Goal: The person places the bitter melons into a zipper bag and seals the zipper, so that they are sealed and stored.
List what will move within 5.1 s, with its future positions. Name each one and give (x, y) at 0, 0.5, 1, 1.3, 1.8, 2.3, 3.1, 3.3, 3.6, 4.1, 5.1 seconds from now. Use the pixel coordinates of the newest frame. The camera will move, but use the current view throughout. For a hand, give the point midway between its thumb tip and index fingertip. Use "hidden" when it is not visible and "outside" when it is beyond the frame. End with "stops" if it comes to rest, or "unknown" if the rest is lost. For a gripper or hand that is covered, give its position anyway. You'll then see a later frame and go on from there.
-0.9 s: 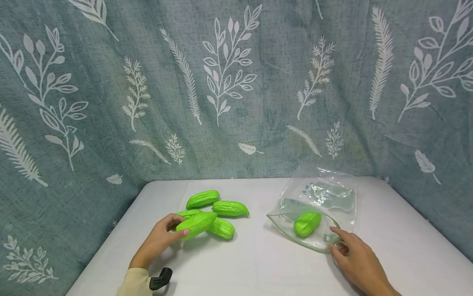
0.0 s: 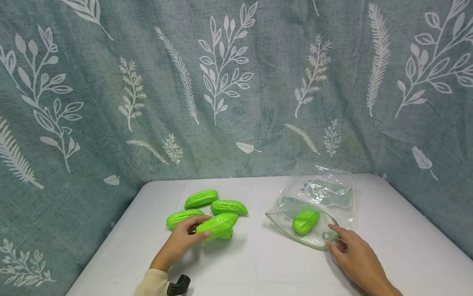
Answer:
green bitter melon: (217, 225) (224, 229) (233, 233) (238, 236) (244, 240) (247, 240) (255, 238) (260, 238) (266, 241) (273, 240) (275, 229)
left hand: (218, 221) (225, 224) (234, 228) (238, 231) (245, 234) (248, 234) (256, 232) (261, 232) (268, 235) (274, 233) (273, 225)

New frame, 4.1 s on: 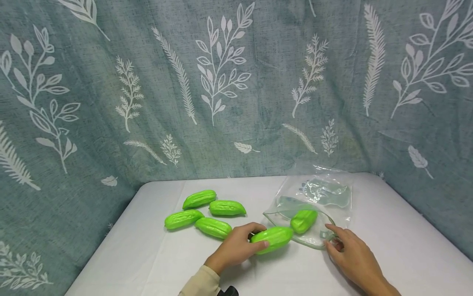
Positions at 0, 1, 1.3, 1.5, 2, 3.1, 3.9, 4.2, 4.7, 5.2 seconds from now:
green bitter melon: (271, 239) (273, 228) (275, 227) (276, 225) (281, 225) (286, 223) (291, 221) stops
left hand: (273, 233) (271, 224) (274, 223) (277, 222) (279, 222) (286, 222) (290, 220) (290, 216) (287, 217) (289, 224)

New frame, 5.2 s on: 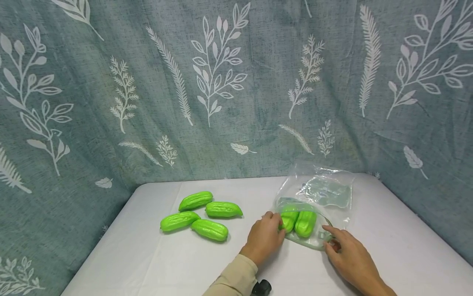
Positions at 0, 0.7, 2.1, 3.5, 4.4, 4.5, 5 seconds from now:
left hand: (286, 225) (289, 225) (305, 236) (256, 226) (219, 216) (218, 217) (216, 221)

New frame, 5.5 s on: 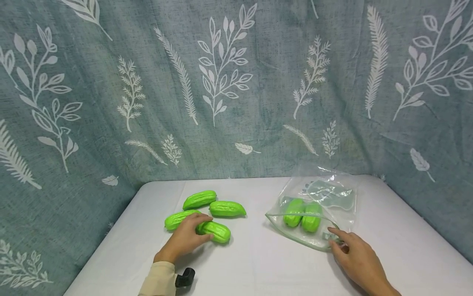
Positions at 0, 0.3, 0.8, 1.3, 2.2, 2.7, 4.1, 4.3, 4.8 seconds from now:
green bitter melon: (214, 232) (215, 230) (223, 228) (227, 225) (236, 227) (241, 229) (256, 227) (261, 231) (280, 235)
left hand: (219, 225) (219, 225) (228, 225) (231, 223) (240, 223) (244, 223) (256, 223) (262, 226) (281, 232)

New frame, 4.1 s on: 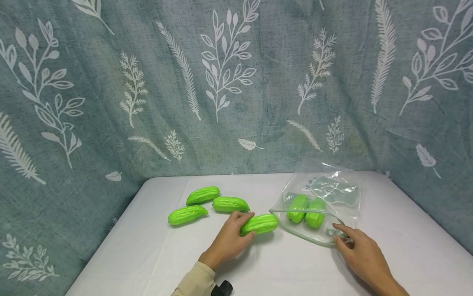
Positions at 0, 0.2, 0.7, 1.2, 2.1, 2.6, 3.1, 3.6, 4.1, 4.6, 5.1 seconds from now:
green bitter melon: (259, 224) (265, 227) (284, 231) (295, 232) (310, 234) (314, 234) (316, 232) (317, 230) stops
left hand: (259, 219) (266, 222) (285, 228) (295, 232) (310, 230) (311, 232) (312, 230) (315, 229) (317, 227) (318, 230) (317, 238)

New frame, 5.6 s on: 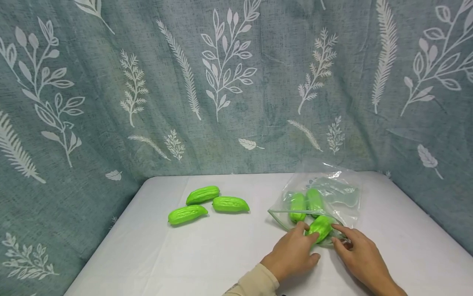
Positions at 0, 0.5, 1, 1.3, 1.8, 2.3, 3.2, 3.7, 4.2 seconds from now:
green bitter melon: (320, 228) (322, 224) (323, 223) (322, 224) (322, 224) (324, 221) stops
left hand: (322, 240) (325, 236) (325, 237) (324, 249) (328, 251) (330, 245) (330, 244) (309, 241) (287, 230)

